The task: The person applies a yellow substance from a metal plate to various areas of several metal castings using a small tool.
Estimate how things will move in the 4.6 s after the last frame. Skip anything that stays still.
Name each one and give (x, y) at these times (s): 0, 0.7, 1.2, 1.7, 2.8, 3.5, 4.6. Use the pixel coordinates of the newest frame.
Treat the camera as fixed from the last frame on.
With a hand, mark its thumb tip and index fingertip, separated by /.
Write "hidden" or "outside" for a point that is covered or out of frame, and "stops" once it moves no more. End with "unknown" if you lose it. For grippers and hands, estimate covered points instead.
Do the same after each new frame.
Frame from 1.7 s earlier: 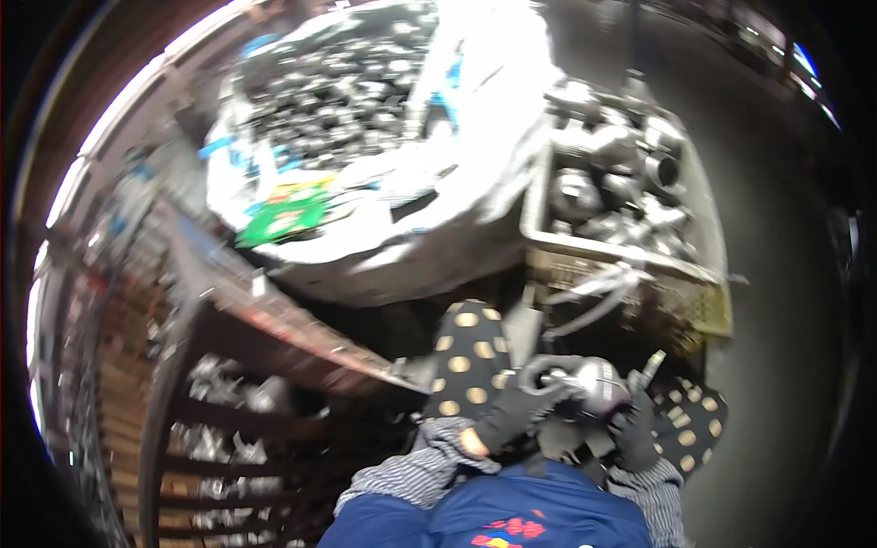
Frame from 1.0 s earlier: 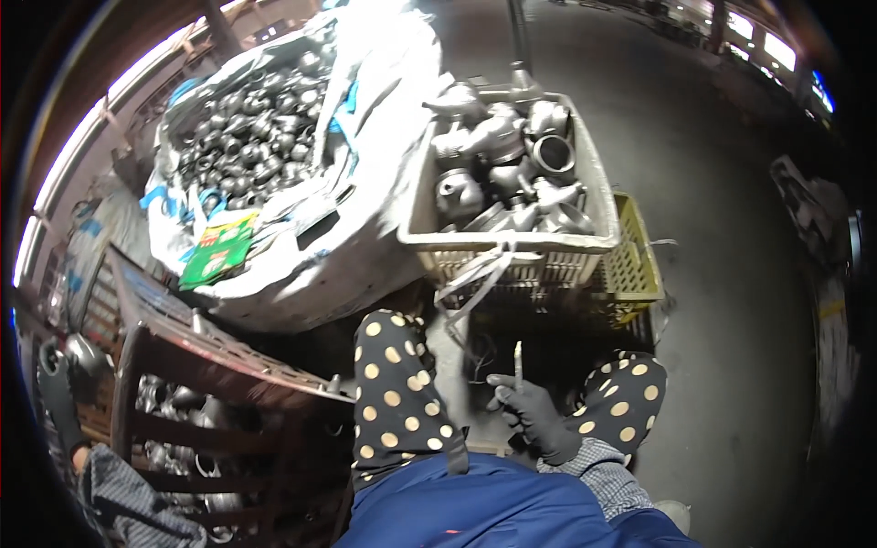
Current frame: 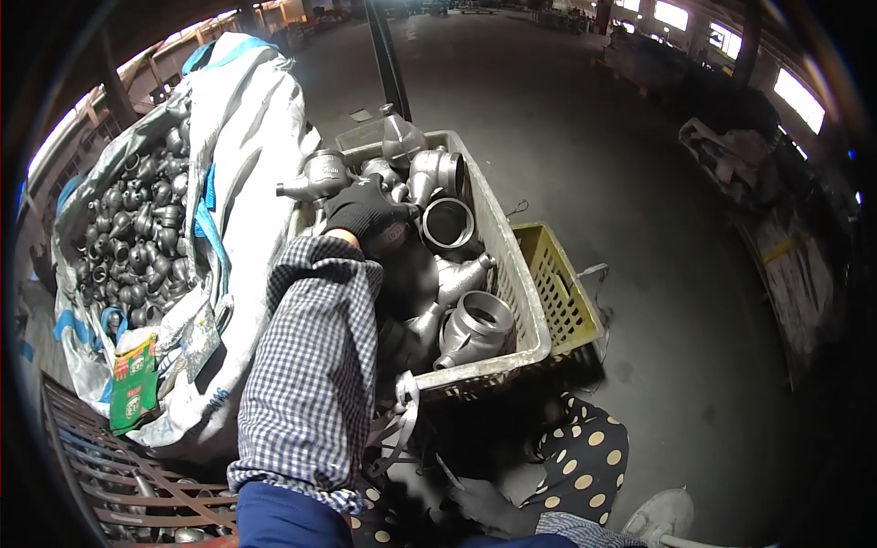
small flat metal spatula tool: (449, 474) (481, 468) (448, 520) (491, 472) (477, 491) (476, 475) (457, 474)
silver metal casting with spouts: (388, 230) (313, 485) (395, 496) (422, 483) (442, 493) (442, 488) (430, 487)
left hand: (412, 213)/(377, 177) (255, 456)/(294, 441) (354, 477)/(393, 465) (372, 475)/(386, 461) (413, 507)/(406, 476) (437, 517)/(434, 500) (416, 510)/(421, 492)
right hand: (447, 490)/(438, 489) (453, 492)/(443, 481) (426, 542)/(423, 509) (465, 495)/(460, 480) (476, 502)/(465, 481) (478, 492)/(462, 493) (451, 517)/(459, 466)

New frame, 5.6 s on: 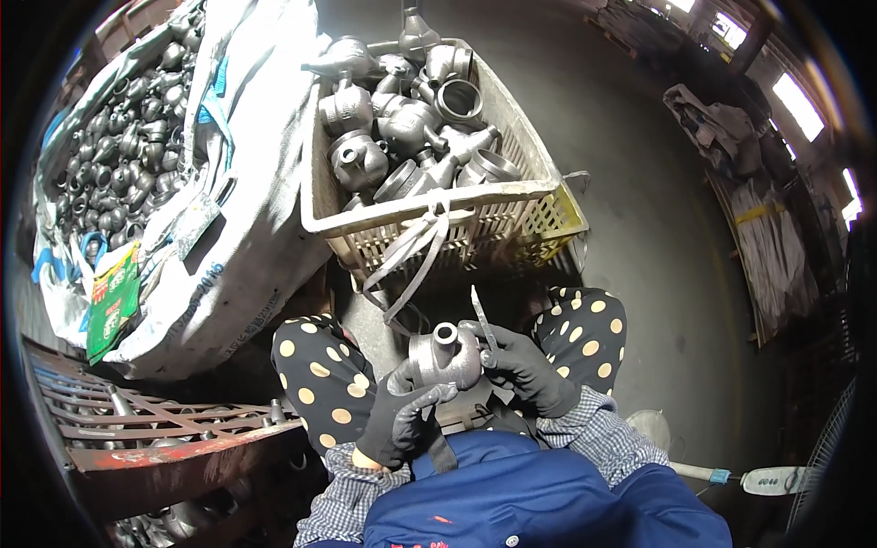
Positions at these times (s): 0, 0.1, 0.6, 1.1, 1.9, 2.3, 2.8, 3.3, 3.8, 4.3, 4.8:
small flat metal spatula tool: (482, 319) (482, 323) (468, 367) (474, 360) (468, 376) (479, 371) (470, 367) (466, 377) (245, 287) (206, 207) (213, 217)
silver metal casting with spouts: (445, 359) (445, 359) (440, 368) (445, 371) (435, 365) (439, 370) (443, 373) (439, 368) (390, 346) hidden hidden
left hand: (438, 388)/(439, 365) (435, 384)/(437, 362) (433, 386)/(436, 372) (437, 391)/(439, 375) (436, 389)/(435, 369) (442, 391)/(441, 371) (436, 394)/(439, 377) (440, 393)/(443, 367) (372, 340)/(400, 331) (328, 321)/(351, 313) (324, 324)/(342, 314)
right hand: (480, 356)/(464, 329) (481, 355)/(469, 327) (511, 372)/(482, 353) (530, 360)/(485, 348) (500, 369)/(484, 365) (515, 363)/(492, 357) (530, 363)/(485, 354) (528, 378)/(491, 365) (295, 296)/(261, 268) (220, 205)/(215, 206) (227, 210)/(232, 207)

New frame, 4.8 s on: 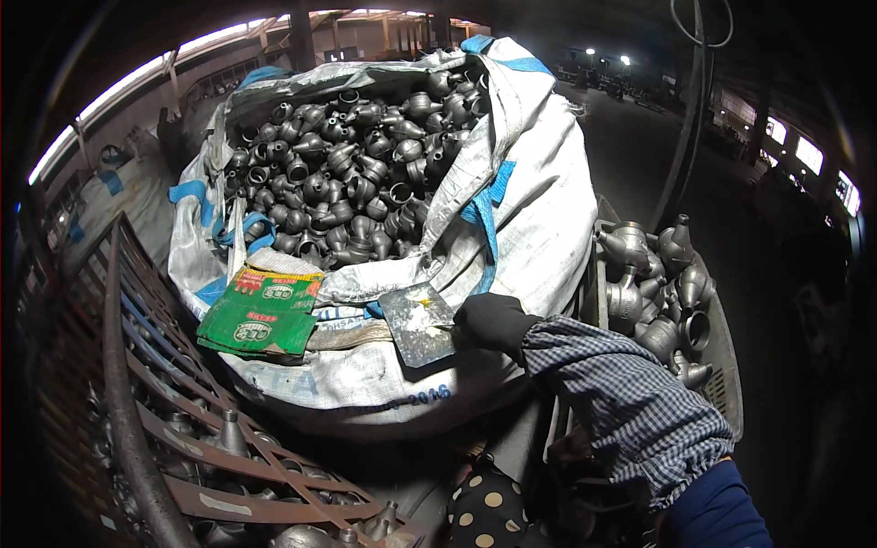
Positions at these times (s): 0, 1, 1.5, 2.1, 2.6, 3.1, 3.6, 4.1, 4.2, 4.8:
small flat metal spatula tool: (444, 326) (623, 544) outside outside outside outside outside outside outside (634, 540)
silver metal casting with spouts: hidden (586, 534) outside outside outside outside outside (607, 545) (606, 544) (604, 539)
left hand: (528, 488)/(539, 482) outside/(584, 532) outside outside/(599, 547) outside outside outside outside/(603, 544) stops
right hand: (465, 331)/(466, 326) outside/(643, 537) outside outside outside outside/(650, 547) outside outside outside/(650, 547) outside/(651, 538)

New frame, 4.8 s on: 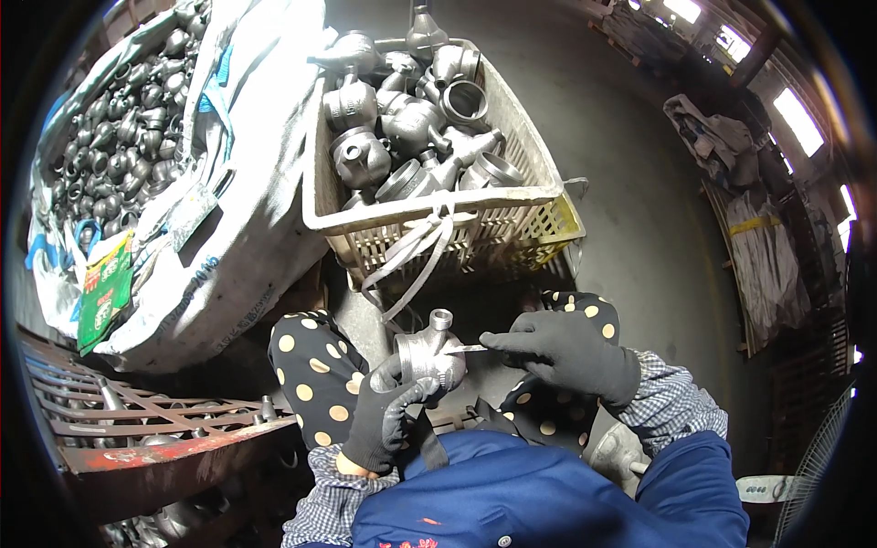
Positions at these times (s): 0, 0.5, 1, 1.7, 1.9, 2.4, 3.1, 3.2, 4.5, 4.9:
small flat metal spatula tool: (466, 349) (457, 361) (467, 354) (466, 314) (466, 303) (477, 301) (455, 306) (451, 306) hidden (526, 325)
left hand: (429, 380)/(431, 360) (432, 376)/(435, 360) (433, 381)/(433, 362) (436, 382)/(434, 364) (438, 384)/(441, 367) (453, 387)/(446, 361) (441, 381)/(435, 359) (445, 382)/(439, 361) (432, 378)/(428, 355) (434, 378)/(433, 357)
right hand: (523, 364)/(488, 344) (520, 381)/(477, 354) (520, 367)/(485, 345) (450, 367)/(455, 320) (456, 359)/(463, 316) (458, 342)/(459, 315) (449, 366)/(456, 319) (449, 356)/(455, 318) (479, 400)/(441, 364) (495, 346)/(482, 316)

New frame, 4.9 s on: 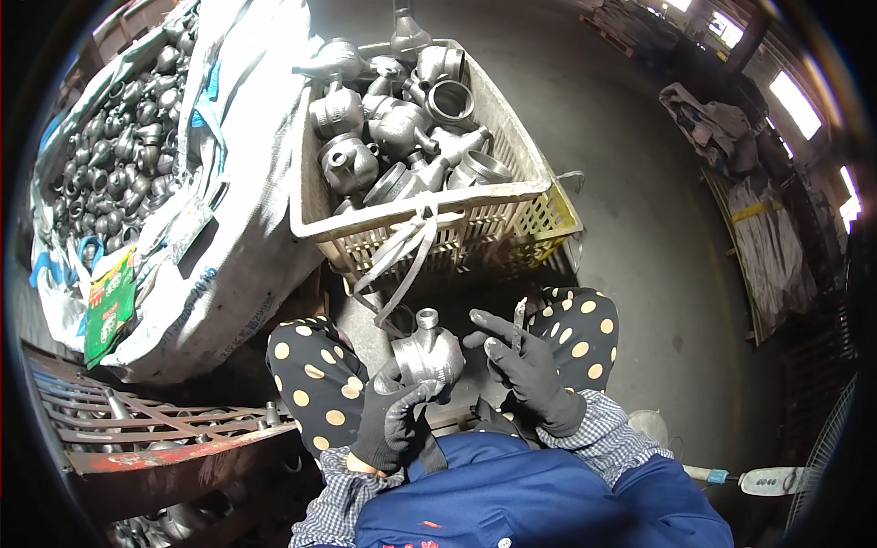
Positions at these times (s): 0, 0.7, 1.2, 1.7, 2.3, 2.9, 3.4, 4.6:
small flat metal spatula tool: (519, 323) (499, 357) hidden hidden (468, 335) (467, 343) (487, 312) hidden
silver metal casting with spouts: (428, 353) (433, 357) (432, 356) (429, 353) (423, 350) (442, 363) (456, 367) (427, 359)
left hand: (428, 380)/(427, 359) (439, 386)/(435, 357) (439, 384)/(432, 357) (434, 378)/(430, 357) (435, 381)/(427, 350) (406, 357)/(422, 343) (411, 359)/(427, 351) (385, 345)/(415, 337)
right hand: (489, 346)/(475, 316) (480, 366)/(464, 338) (487, 376)/(477, 335) (474, 390)/(453, 355) (473, 378)/(457, 349) (470, 374)/(451, 372) (476, 334)/(465, 331) (467, 391)/(450, 360)

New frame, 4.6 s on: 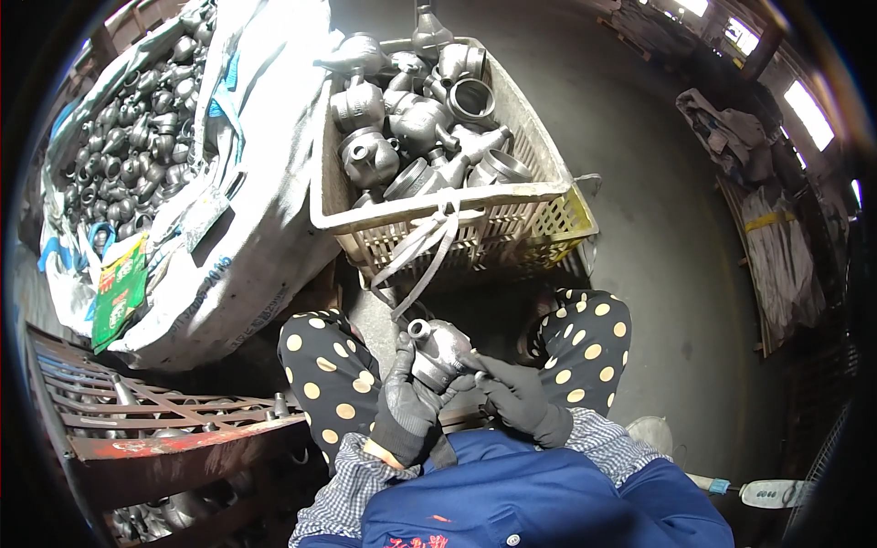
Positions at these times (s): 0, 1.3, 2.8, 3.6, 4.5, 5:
small flat metal spatula tool: hidden (508, 286) (455, 327) (450, 338) (526, 305) (532, 284)
silver metal casting with spouts: (441, 355) (470, 356) (170, 266) hidden hidden hidden
silver metal casting with spouts: (356, 55) (356, 55) (356, 55) (358, 54) (449, 337) (460, 357)
left hand: (400, 340)/(430, 332) (465, 394)/(468, 375) (206, 258)/(195, 206) (330, 47)/(319, 39) (386, 348)/(388, 326) (387, 337)/(422, 333)
right hand: (480, 389)/(464, 357) (497, 318)/(482, 307) (462, 356)/(445, 349) (455, 356)/(441, 350) (496, 334)/(483, 333) (509, 317)/(487, 324)

